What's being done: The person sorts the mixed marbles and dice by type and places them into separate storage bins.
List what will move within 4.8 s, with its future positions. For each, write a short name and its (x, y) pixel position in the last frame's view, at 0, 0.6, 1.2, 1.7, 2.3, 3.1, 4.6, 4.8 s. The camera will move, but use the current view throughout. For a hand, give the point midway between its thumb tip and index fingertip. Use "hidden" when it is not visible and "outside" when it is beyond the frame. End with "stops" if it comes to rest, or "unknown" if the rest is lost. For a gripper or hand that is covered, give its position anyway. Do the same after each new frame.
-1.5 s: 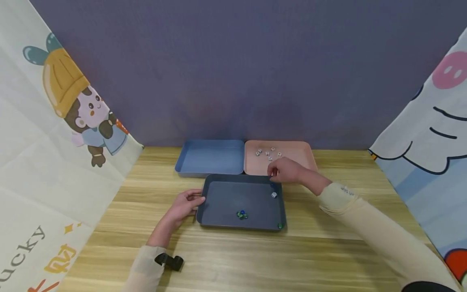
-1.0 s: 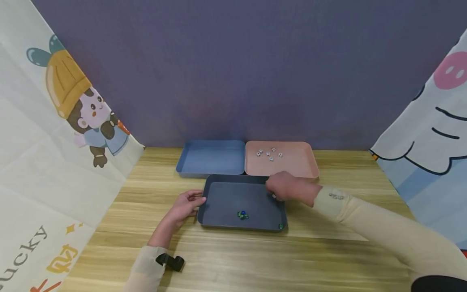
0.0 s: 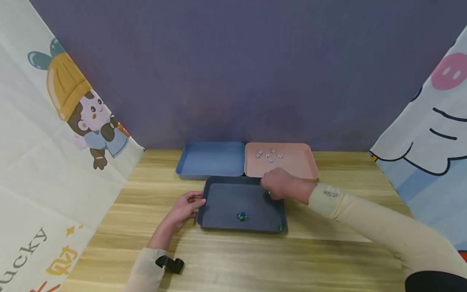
white die: hidden (272, 168) (277, 152) (278, 163) stops
right hand: (275, 193) (275, 170) (281, 155) (284, 146) (284, 148) (290, 157) (287, 193) (287, 192)

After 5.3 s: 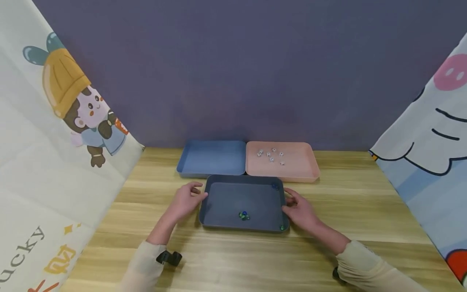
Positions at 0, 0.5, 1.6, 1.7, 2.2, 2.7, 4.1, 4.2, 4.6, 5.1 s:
blue glass marble: (275, 186) (275, 186) hidden hidden (271, 189) (245, 172) hidden hidden (240, 169) hidden
left hand: (209, 191) (263, 190) (278, 203) (277, 203) (274, 193) (248, 172) (239, 155) (239, 155) (239, 158) (247, 183)

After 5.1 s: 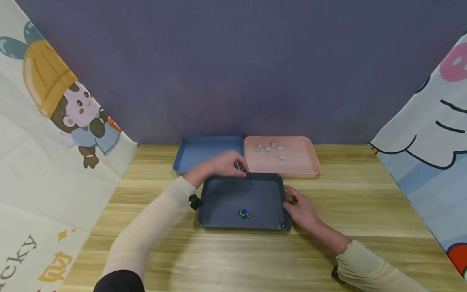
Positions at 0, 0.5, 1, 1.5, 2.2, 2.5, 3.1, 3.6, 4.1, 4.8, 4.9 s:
blue glass marble: (244, 211) (244, 211) (246, 212) (248, 211) (242, 177) (241, 176) (236, 152) (236, 143) (239, 152) hidden hidden
left hand: (249, 175) (247, 205) (246, 215) (249, 214) (245, 182) (244, 179) (239, 154) (238, 144) (241, 147) (246, 150) (248, 154)

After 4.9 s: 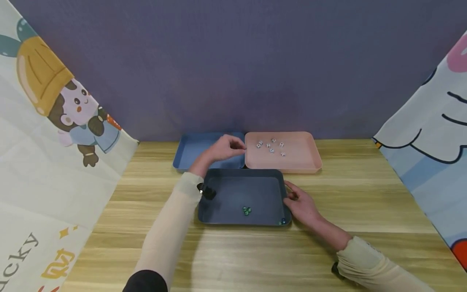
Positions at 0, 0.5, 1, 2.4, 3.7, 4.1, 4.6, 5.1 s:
green glass marble: (245, 208) (245, 208) (245, 208) (254, 197) (243, 167) (239, 151) (239, 147) hidden
left hand: (248, 151) (251, 182) (245, 210) (257, 200) (247, 170) (242, 152) stops

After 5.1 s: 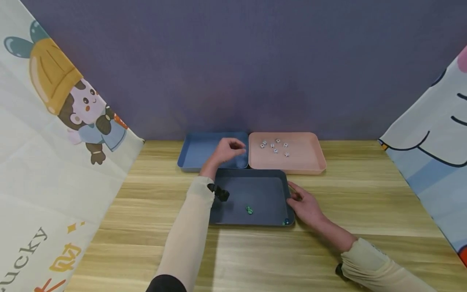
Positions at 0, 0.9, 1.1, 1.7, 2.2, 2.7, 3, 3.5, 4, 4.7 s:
green glass marble: (250, 212) (250, 212) (250, 212) (250, 212) (251, 210) (256, 203) (259, 194) (255, 186) (255, 180) (254, 175)
left hand: (247, 149) (254, 170) (256, 181) (250, 207) (253, 213) (258, 206) (262, 197) (259, 187) (259, 183) (258, 178)

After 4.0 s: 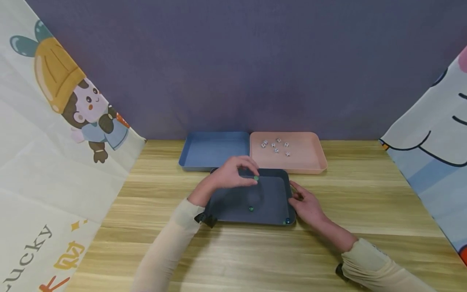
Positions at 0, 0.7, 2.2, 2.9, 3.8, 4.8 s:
green glass marble: (251, 209) (251, 209) (251, 209) (251, 209) (257, 209) (263, 204)
left hand: (260, 181) (258, 175) (254, 150) (260, 179) (258, 213) (264, 209)

